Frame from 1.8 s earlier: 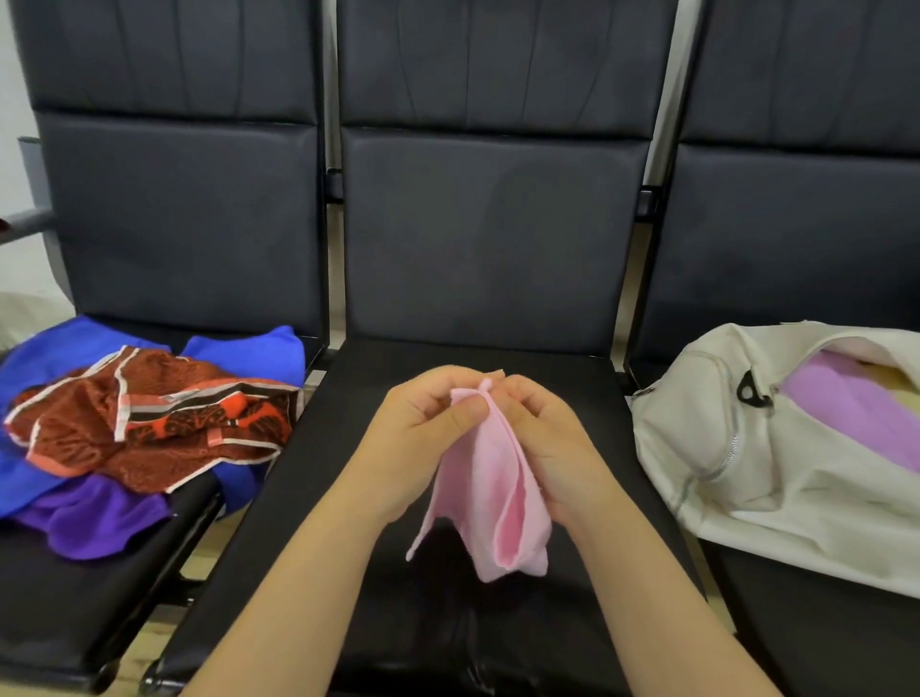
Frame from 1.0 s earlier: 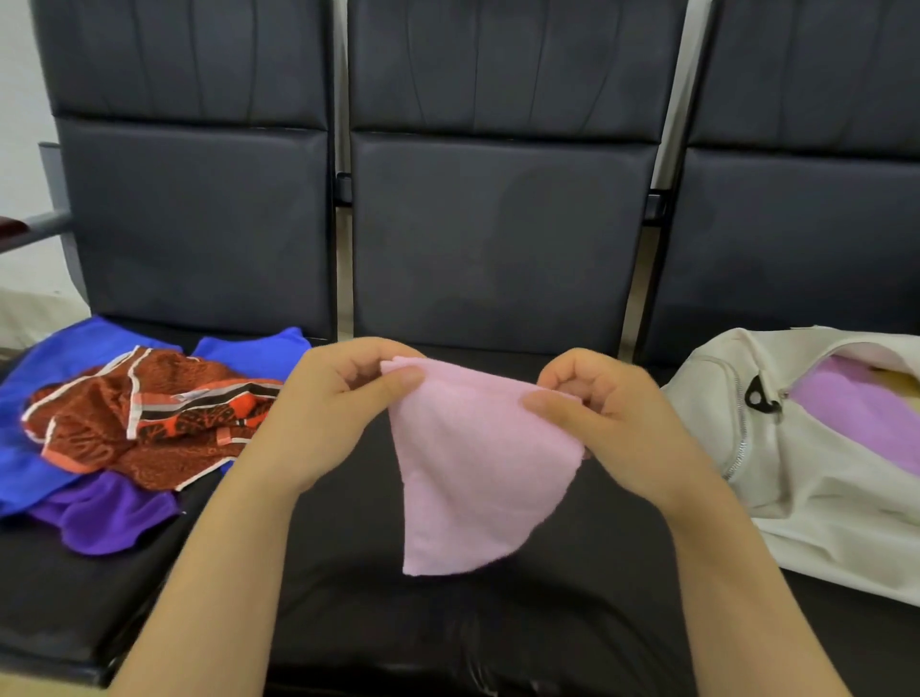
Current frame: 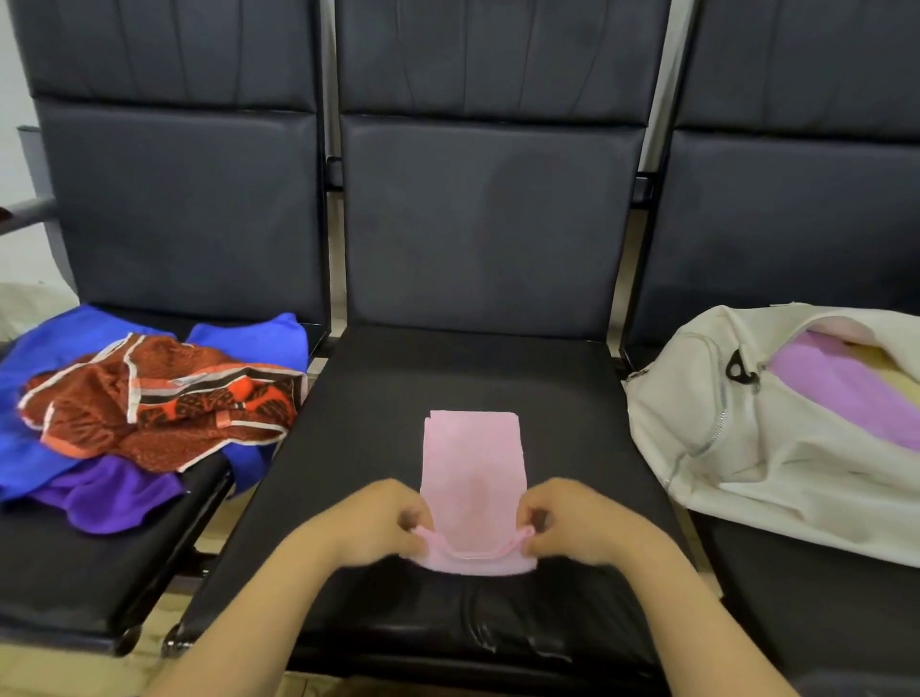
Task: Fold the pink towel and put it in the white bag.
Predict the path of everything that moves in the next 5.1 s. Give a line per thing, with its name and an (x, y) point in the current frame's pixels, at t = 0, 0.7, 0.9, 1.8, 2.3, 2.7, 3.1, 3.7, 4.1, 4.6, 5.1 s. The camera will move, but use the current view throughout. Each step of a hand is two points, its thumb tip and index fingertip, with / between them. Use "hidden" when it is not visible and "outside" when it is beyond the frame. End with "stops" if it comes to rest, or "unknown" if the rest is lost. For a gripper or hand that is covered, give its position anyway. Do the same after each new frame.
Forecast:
pink towel: (473, 492) (473, 487) (473, 484) (472, 496) (478, 495) (470, 492) (463, 500) (467, 519) (514, 471) (821, 378) outside
white zippered bag: (788, 428) (788, 428) (788, 428) (788, 428) (788, 428) (788, 428) (788, 428) (788, 428) (788, 428) (788, 428) (862, 453)
left hand: (425, 549)/(426, 551) (430, 496)/(427, 469) (437, 543)/(447, 514) (425, 484)/(414, 476) (434, 521)/(450, 495) (420, 476)/(422, 486) (406, 479)/(400, 498) (439, 472)/(434, 503) (509, 440)/(496, 442) (813, 327)/(790, 340) (866, 322)/(861, 317)
right hand: (523, 549)/(526, 546) (518, 505)/(529, 492) (504, 544)/(501, 508) (523, 488)/(530, 483) (495, 521)/(510, 487) (523, 483)/(524, 498) (502, 478)/(516, 492) (483, 516)/(502, 534) (514, 436)/(514, 454) (830, 349)/(819, 364) outside

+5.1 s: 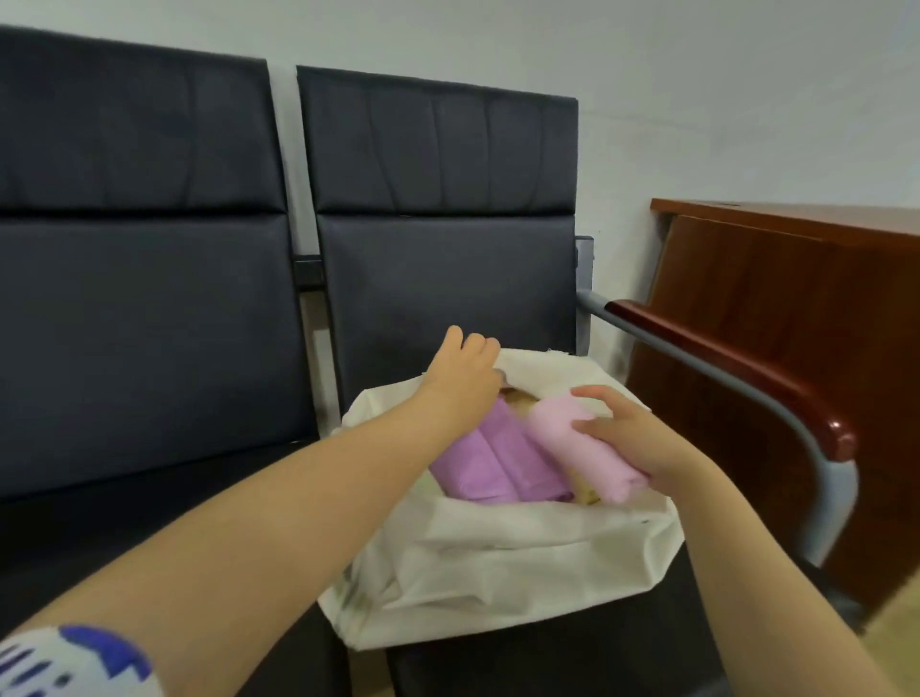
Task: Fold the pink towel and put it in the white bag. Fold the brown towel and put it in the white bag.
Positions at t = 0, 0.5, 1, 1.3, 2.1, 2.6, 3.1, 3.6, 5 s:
pink towel: (584, 448) (546, 416) (530, 406) (550, 430) stops
brown towel with orange leaf band: outside outside outside outside outside outside outside (40, 605) (104, 687)
left hand: (482, 378)/(486, 371) (480, 354)/(504, 321) (482, 354)/(503, 330) (441, 375)/(474, 342) outside outside unknown
right hand: (573, 420)/(564, 395) (542, 399)/(526, 380) (501, 419)/(501, 402) (445, 412)/(443, 413) outside outside outside (1, 384)/(131, 337) (231, 497)/(224, 529)

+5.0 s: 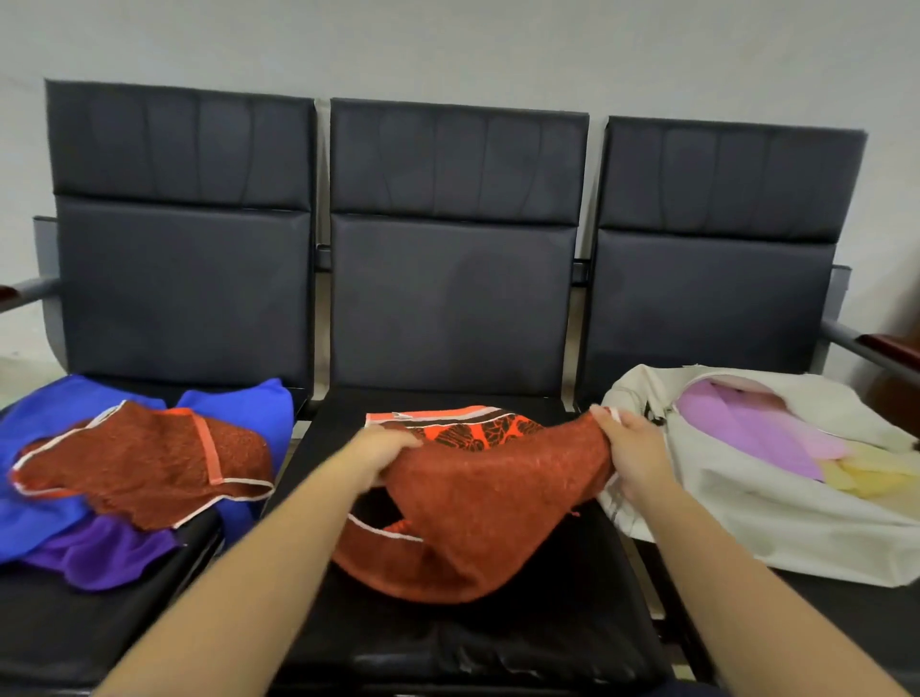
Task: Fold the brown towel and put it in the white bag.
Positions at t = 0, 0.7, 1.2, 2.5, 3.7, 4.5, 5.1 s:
brown towel with orange leaf band: (474, 503) (481, 348) (460, 361) (499, 359) (477, 406) (484, 322) (465, 548)
left hand: (423, 441)/(419, 438) (319, 184)/(323, 163) (319, 216)/(328, 244) (451, 298)/(452, 250) (428, 261)/(427, 252) (419, 314)/(414, 301) (396, 631)/(404, 605)
right hand: (593, 407)/(586, 425) (641, 222)/(647, 200) (621, 283)/(610, 275) (522, 222)/(512, 204) (560, 256)/(553, 257) (555, 310)/(556, 304) (545, 640)/(529, 626)

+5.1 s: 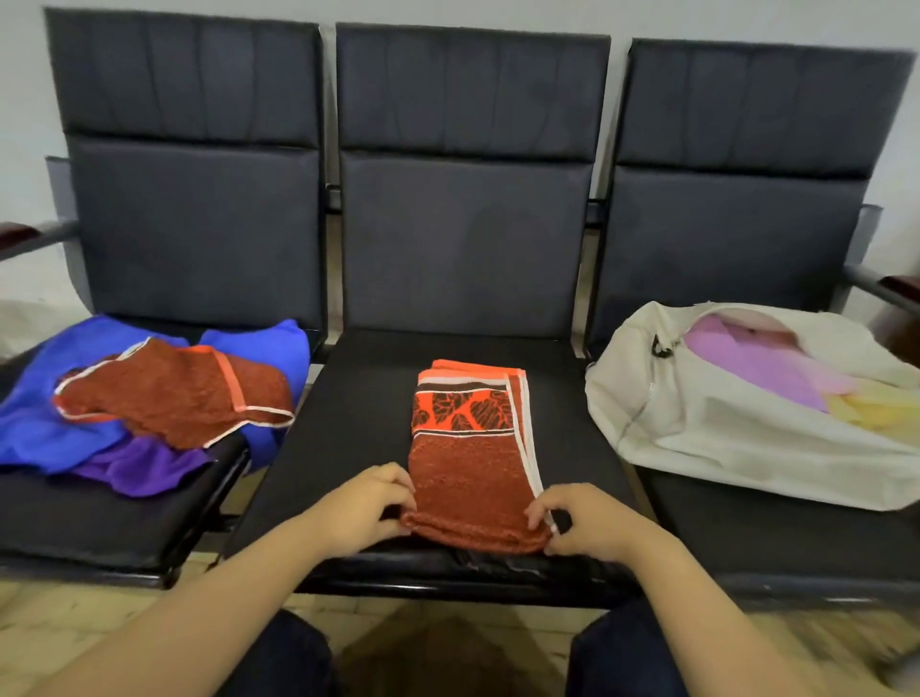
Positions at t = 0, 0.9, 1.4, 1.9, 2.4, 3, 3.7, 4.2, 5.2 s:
brown towel with orange leaf band: (474, 460) (465, 468) (471, 419) (486, 340) (467, 415) (460, 468) (455, 460) (462, 466) (461, 474)
left hand: (411, 536)/(417, 515) (413, 509)/(419, 496) (419, 386)/(419, 387) (429, 253)/(444, 252) (414, 466)/(417, 448) (409, 464)/(396, 476) (399, 516)/(406, 479) (407, 444)/(397, 460) (428, 451)/(421, 464)
right hand: (547, 545)/(533, 532) (515, 497)/(515, 488) (530, 397)/(525, 395) (531, 245)/(533, 241) (531, 473)/(530, 450) (521, 476)/(515, 484) (502, 511)/(496, 478) (512, 458)/(504, 457) (490, 455)/(492, 453)

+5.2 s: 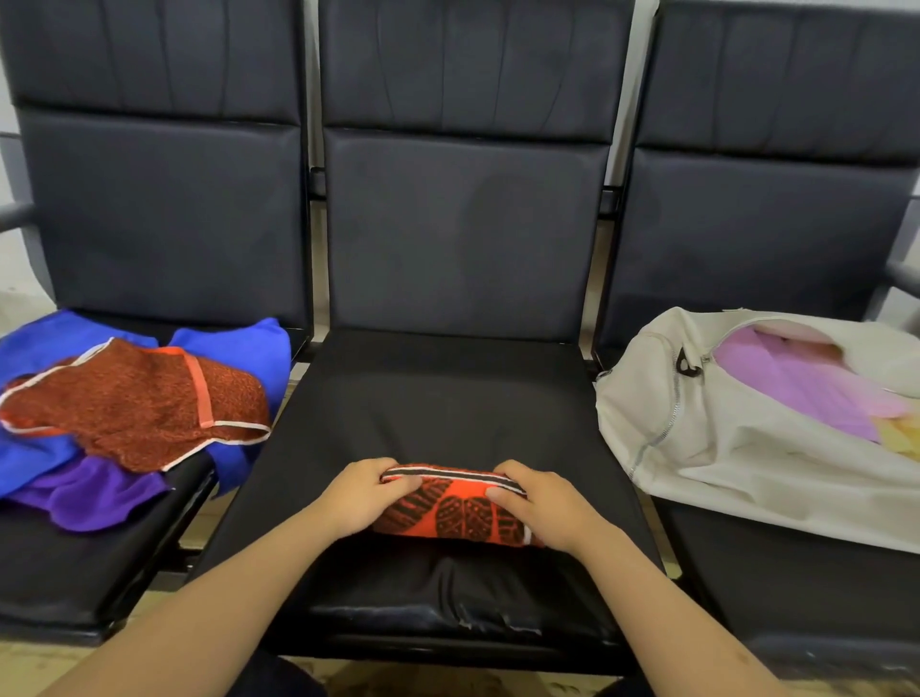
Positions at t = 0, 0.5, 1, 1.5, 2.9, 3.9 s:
brown towel with orange leaf band: (454, 506) (478, 504) (469, 462) (554, 424) outside outside
white zippered bag: (765, 424) (765, 424) (765, 424) (765, 424) (801, 444) (810, 434)
left hand: (417, 477)/(410, 491) (446, 534)/(437, 502) (461, 438)/(467, 457) (560, 413)/(544, 416) (873, 316)/(870, 309) (886, 286)/(899, 277)
right hand: (488, 486)/(490, 481) (485, 485)/(497, 493) (477, 468)/(469, 471) (559, 391)/(539, 404) outside (889, 338)/(895, 309)

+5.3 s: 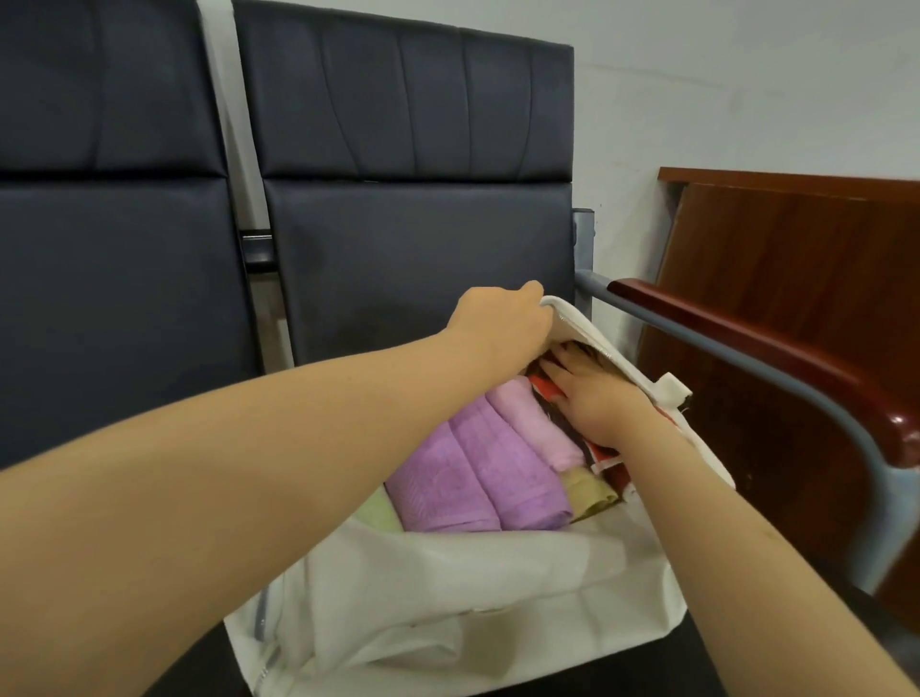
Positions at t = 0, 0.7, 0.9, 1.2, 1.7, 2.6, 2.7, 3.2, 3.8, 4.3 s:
brown towel with orange leaf band: (582, 424) (593, 417) (671, 446) (626, 416) (626, 416) hidden hidden hidden hidden hidden
left hand: (527, 320)/(531, 310) (505, 343)/(516, 338) (585, 388)/(590, 377) (539, 453)/(535, 438) (190, 526)/(201, 512) outside outside unknown
right hand: (540, 386)/(532, 357) (586, 376)/(590, 363) (577, 408)/(584, 369) (558, 394)/(560, 392) (261, 468)/(271, 468) outside outside unknown

